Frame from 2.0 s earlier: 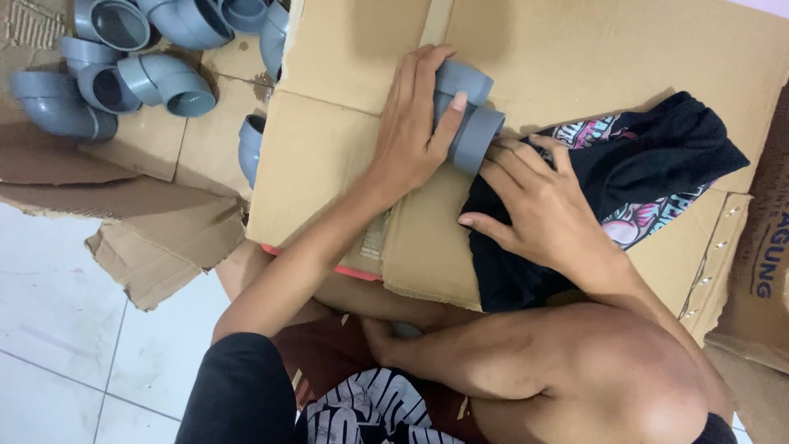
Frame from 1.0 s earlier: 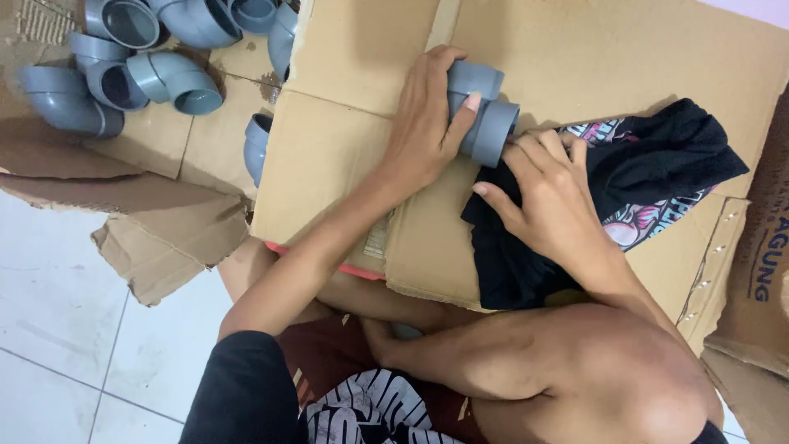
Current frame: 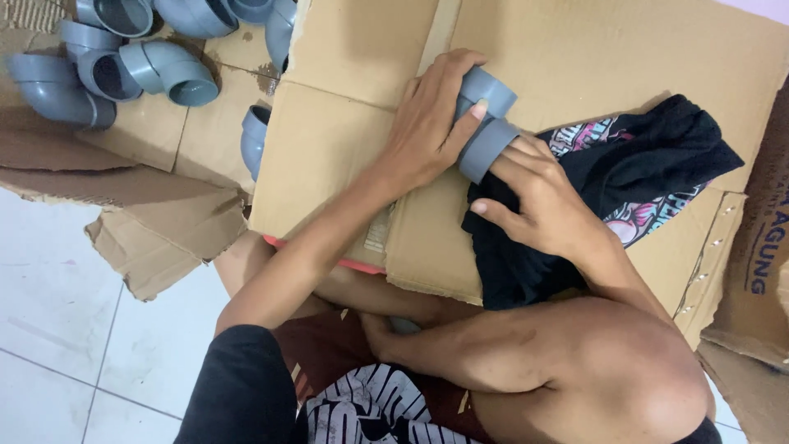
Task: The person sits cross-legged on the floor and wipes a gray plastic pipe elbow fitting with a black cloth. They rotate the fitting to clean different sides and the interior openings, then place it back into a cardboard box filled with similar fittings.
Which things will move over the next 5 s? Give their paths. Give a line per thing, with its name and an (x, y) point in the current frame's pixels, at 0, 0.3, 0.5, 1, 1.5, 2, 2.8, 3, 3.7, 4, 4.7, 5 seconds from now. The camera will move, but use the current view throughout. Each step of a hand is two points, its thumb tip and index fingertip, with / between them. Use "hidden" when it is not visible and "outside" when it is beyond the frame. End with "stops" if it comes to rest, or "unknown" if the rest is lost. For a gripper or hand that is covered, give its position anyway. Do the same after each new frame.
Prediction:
left hand: (481, 104)/(485, 64) (481, 105)/(487, 64) (482, 102)/(486, 64) (474, 91)/(474, 50) (481, 97)/(477, 52) (481, 101)/(484, 53) (480, 103)/(483, 65) (480, 102)/(481, 65) (470, 92)/(479, 60) (471, 96)/(474, 63) stops
right hand: (470, 203)/(476, 171) (454, 210)/(469, 162) (467, 213)/(482, 173) (467, 204)/(492, 147) (480, 192)/(497, 158) (465, 189)/(467, 173) (476, 197)/(462, 160) (483, 203)/(477, 171) (545, 160)/(499, 144) (478, 186)/(487, 173) (457, 188)/(463, 176) (470, 190)/(467, 168)

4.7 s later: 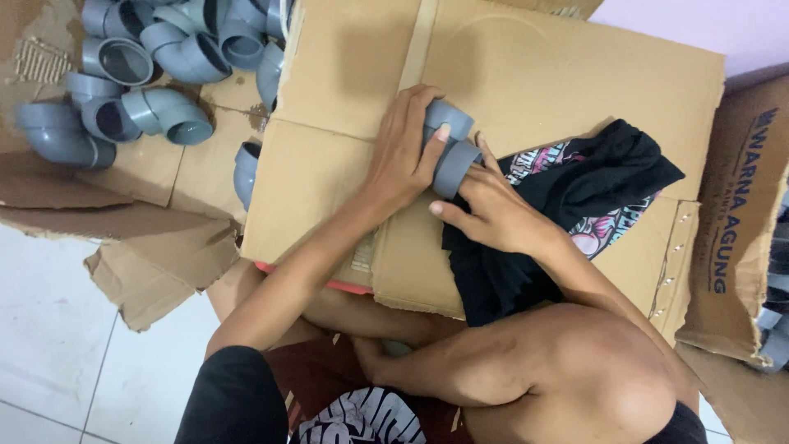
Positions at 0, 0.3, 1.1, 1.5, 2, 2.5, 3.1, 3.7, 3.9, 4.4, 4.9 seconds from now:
left hand: (443, 128)/(443, 98) (442, 126)/(442, 98) (444, 129)/(445, 102) (448, 128)/(452, 108) (437, 121)/(440, 91) (437, 124)/(440, 94) (436, 122)/(445, 98) (444, 126)/(432, 111) (459, 145)/(449, 117) (438, 126)/(438, 113) (442, 129)/(441, 116)
right hand: (435, 207)/(440, 195) (445, 207)/(442, 188) (444, 222)/(462, 213) (448, 211)/(480, 178) (458, 198)/(471, 158) (461, 194)/(471, 166) (500, 190)/(458, 183) (470, 185)/(478, 173) (455, 202)/(464, 202) (479, 206)/(477, 201) (449, 219)/(443, 196)

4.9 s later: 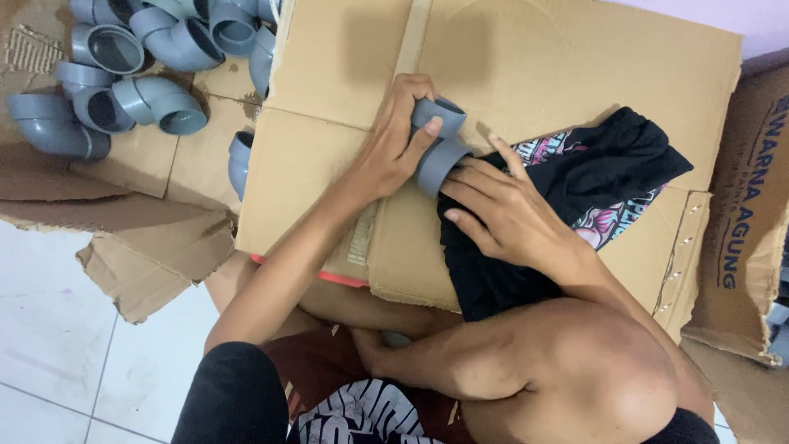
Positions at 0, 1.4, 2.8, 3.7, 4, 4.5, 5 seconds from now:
left hand: (436, 118)/(437, 104) (438, 113)/(434, 103) (436, 127)/(431, 110) (425, 106)/(424, 109) stops
right hand: (446, 212)/(441, 188) (444, 217)/(455, 176) (444, 218)/(425, 180) (497, 170)/(491, 177) (472, 173)/(464, 177) (478, 161)/(471, 162) (471, 171)/(476, 173)

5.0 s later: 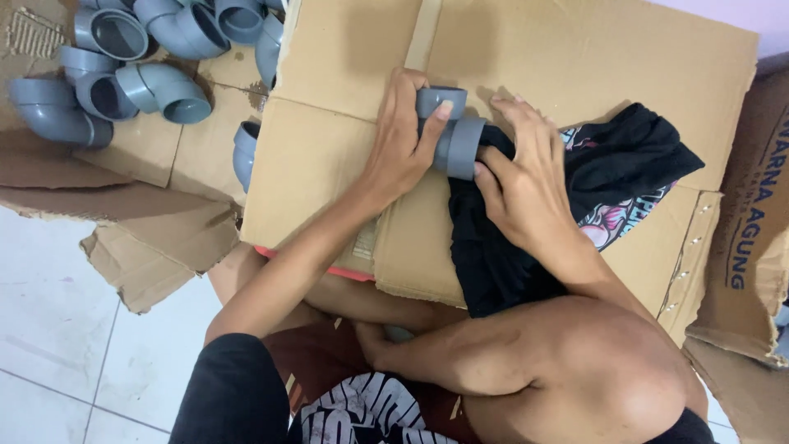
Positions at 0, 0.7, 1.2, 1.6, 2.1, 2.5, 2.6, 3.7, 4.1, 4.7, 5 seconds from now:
gray plastic pipe elbow fitting: (448, 133) (457, 138) (428, 121) (443, 129) (447, 133) (440, 131) (437, 134) (464, 152) (476, 148) (486, 131) (474, 141)
black cloth with colorful print: (577, 199) (575, 198) (555, 212) (576, 197) (577, 198) (581, 198) (582, 200) (595, 205) (596, 202) (589, 203) (596, 204)
left hand: (441, 105)/(430, 103) (458, 145)/(440, 117) (450, 127)/(405, 61) (432, 109)/(430, 107) (448, 122)/(439, 107) (447, 108)/(408, 128) (446, 110)/(406, 132) (465, 166)/(441, 144) (477, 179)/(460, 148) (474, 187)/(473, 111) (477, 189)/(480, 110)
right hand: (479, 168)/(485, 171) (477, 194)/(473, 200) (530, 135)/(543, 129) (481, 164)/(460, 148) (478, 160)/(478, 141) (469, 169)/(463, 146) (470, 167)/(461, 143) (497, 159)/(490, 136) (506, 153)/(497, 132) (446, 215)/(436, 174) (478, 181)/(476, 127)

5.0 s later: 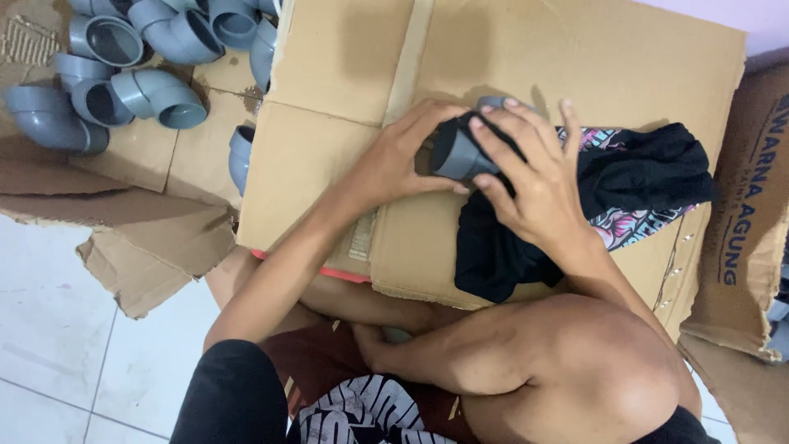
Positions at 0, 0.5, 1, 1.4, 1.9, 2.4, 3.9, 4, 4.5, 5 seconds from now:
gray plastic pipe elbow fitting: (466, 142) (471, 131) (478, 117) (468, 106) (479, 127) (484, 133) (454, 116) (455, 118) (478, 135) (481, 123)
black cloth with colorful print: (587, 202) (589, 198) (589, 199) (586, 199) (587, 200) (596, 202) (579, 203) (579, 202) (578, 203) (550, 210)
left hand: (470, 189)/(471, 111) (468, 188)/(469, 112) (464, 173)/(461, 100) (464, 161)/(445, 87) (466, 178)/(471, 111) (458, 176)/(475, 117) (462, 159)/(421, 109) (463, 165)/(423, 112) (471, 183)/(466, 115) (460, 159)/(468, 107)
right hand: (470, 181)/(468, 128) (494, 165)/(484, 113) (486, 175)/(480, 116) (490, 175)/(490, 117) (487, 166)/(487, 122) (510, 141)/(498, 132) (470, 182)/(486, 108) (474, 176)/(494, 100) (492, 178)/(483, 119) (499, 150)/(498, 117)

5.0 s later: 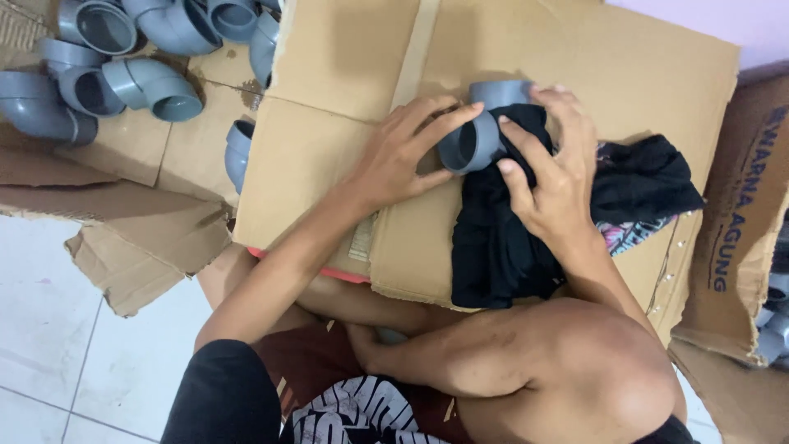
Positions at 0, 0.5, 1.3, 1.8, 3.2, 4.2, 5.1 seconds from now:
gray plastic pipe elbow fitting: (487, 127) (492, 127) (488, 126) (472, 105) (481, 133) (458, 95) (474, 112)
black cloth with colorful print: (555, 216) (549, 211) (553, 212) (582, 210) (583, 217) (577, 211) (576, 215)
left hand: (463, 162)/(476, 111) (461, 167)/(495, 119) (468, 171)/(480, 118) (473, 163)/(454, 97) (467, 179)/(477, 117) (461, 151)/(422, 95) (473, 168)/(462, 98)
right hand: (507, 154)/(505, 121) (543, 122)/(540, 118) (526, 132)/(534, 87) (497, 158)/(505, 106) (488, 185)/(500, 121) (483, 182)/(499, 111) (473, 198)/(480, 128)

